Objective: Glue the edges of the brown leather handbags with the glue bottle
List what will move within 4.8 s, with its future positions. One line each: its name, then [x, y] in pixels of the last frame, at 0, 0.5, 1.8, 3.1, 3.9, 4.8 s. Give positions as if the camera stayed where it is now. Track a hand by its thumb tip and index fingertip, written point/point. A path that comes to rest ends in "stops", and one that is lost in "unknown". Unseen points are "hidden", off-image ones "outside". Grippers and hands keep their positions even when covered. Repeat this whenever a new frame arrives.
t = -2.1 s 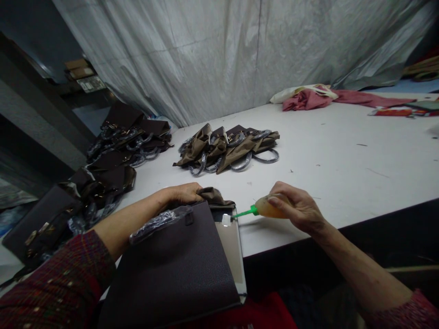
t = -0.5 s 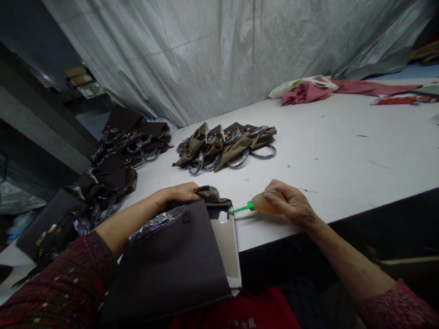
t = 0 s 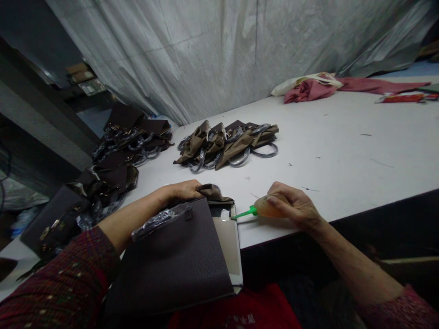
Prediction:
glue bottle with green nozzle: [268, 207] [271, 209] [273, 223] [280, 247] [275, 221] [266, 201]
brown leather handbag with olive lining: [180, 253] [180, 255] [180, 258] [179, 254] [184, 201] [192, 202]
left hand: [202, 201]/[202, 202] [203, 201]/[203, 202] [202, 202]/[203, 203] [203, 201]/[205, 203] [183, 162]/[181, 164] [204, 177]/[203, 178]
right hand: [267, 196]/[269, 203] [271, 198]/[272, 204] [273, 212]/[274, 217] [282, 245]/[282, 250] [278, 218]/[276, 219] [268, 191]/[271, 197]

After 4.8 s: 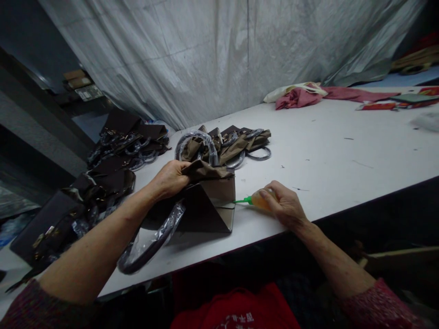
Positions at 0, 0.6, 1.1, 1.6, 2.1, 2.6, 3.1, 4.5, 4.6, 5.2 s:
glue bottle with green nozzle: [261, 200] [259, 197] [262, 198] [264, 199] [264, 207] [264, 216] [263, 218] [261, 222] stops
brown leather handbag with olive lining: [192, 203] [192, 205] [192, 206] [192, 206] [192, 208] [192, 209] [192, 212] [195, 233] stops
left hand: [203, 179]/[202, 180] [202, 181]/[200, 181] [202, 178]/[200, 181] [199, 184]/[202, 183] [198, 187]/[202, 187] [197, 188]/[202, 186] [194, 194]/[201, 193] [187, 234]/[185, 241] [187, 234]/[186, 240] [190, 236]/[189, 241]
right hand: [263, 191]/[266, 197] [259, 187]/[264, 194] [262, 187]/[266, 195] [265, 189]/[267, 196] [262, 196]/[265, 203] [261, 204]/[264, 212] [260, 209]/[262, 215] [260, 215]/[260, 221] [260, 213]/[261, 219] [262, 214]/[265, 222]

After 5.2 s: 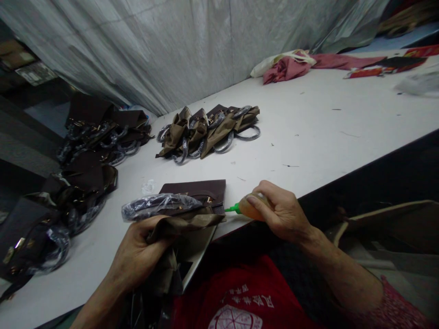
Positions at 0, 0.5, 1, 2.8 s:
glue bottle with green nozzle: [252, 207] [255, 210] [254, 206] [260, 257]
left hand: [177, 232]/[178, 236] [180, 231]/[178, 237] [180, 233]/[180, 236] [188, 234]/[192, 235]
right hand: [253, 197]/[256, 205] [255, 198]/[257, 205] [253, 195]/[256, 202] [257, 239]/[259, 251]

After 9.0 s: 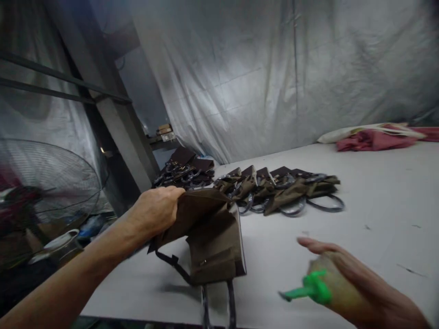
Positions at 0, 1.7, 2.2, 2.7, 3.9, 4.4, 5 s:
glue bottle with green nozzle: hidden [272, 258] [319, 251] [284, 278] [316, 291] [354, 289] [313, 255]
brown leather handbag with olive lining: [204, 236] [256, 252] [238, 237] [245, 239] [219, 230] [208, 284] [221, 301]
left hand: [175, 198]/[181, 197] [255, 276]/[261, 252] [223, 226]/[229, 224] [232, 229]/[237, 234] [217, 223]/[218, 225] [238, 229]/[237, 222] [262, 248]/[254, 241]

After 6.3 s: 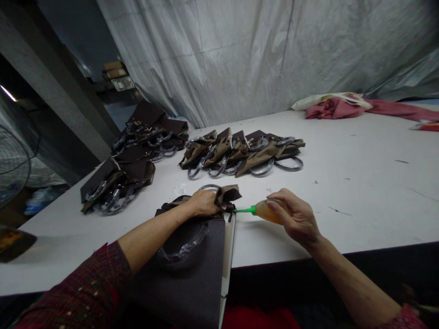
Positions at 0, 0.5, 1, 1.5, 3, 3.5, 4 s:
glue bottle with green nozzle: [269, 211] [269, 222] [270, 239] [271, 248] [274, 270] [279, 275] [280, 279]
right hand: [271, 204]/[268, 204] [270, 214]/[267, 214] [270, 228]/[266, 229] [273, 241]/[267, 241] [278, 268]/[270, 268] [279, 260]/[275, 264] [279, 260]/[276, 268]

